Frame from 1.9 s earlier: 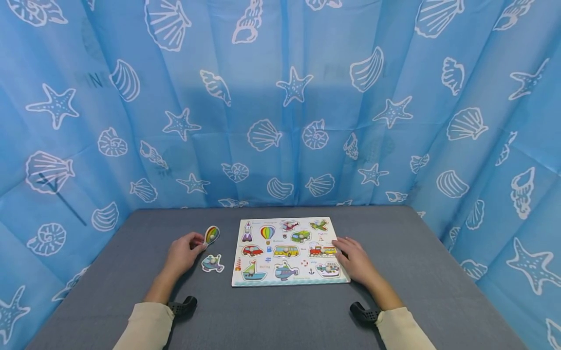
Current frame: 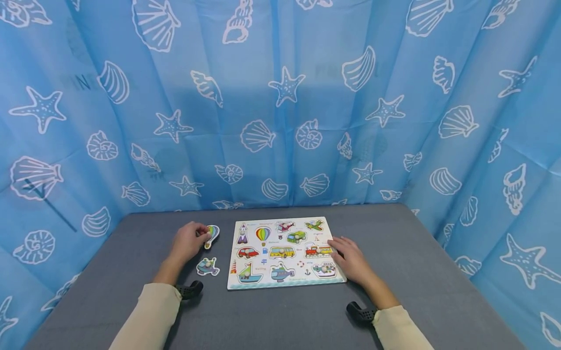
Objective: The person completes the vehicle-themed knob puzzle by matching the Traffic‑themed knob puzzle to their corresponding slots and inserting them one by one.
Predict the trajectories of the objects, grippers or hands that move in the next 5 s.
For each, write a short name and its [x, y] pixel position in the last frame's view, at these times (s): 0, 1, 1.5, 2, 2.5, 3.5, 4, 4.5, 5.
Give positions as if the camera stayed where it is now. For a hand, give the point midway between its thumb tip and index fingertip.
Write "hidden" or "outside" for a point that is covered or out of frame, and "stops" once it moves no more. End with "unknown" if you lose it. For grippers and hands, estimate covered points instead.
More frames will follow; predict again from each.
rainbow hot-air balloon puzzle piece: [211, 233] [249, 226] [260, 228] [263, 232] stops
left hand: [214, 235] [253, 227] [263, 229] [267, 233] [270, 237] [250, 247] [236, 255] [224, 263] [216, 267]

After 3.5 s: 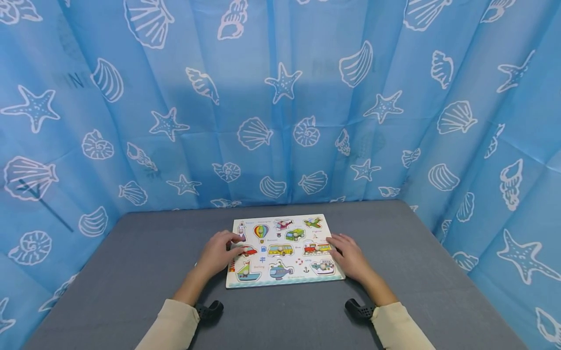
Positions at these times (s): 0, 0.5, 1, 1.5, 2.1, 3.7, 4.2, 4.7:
blue submarine puzzle piece: [205, 265] [205, 265] [205, 265] [206, 268] [206, 269] [257, 274] [278, 273] [280, 272]
left hand: [249, 246] [234, 254] [222, 262] [214, 265] [212, 267] [264, 271] [280, 271] [284, 271]

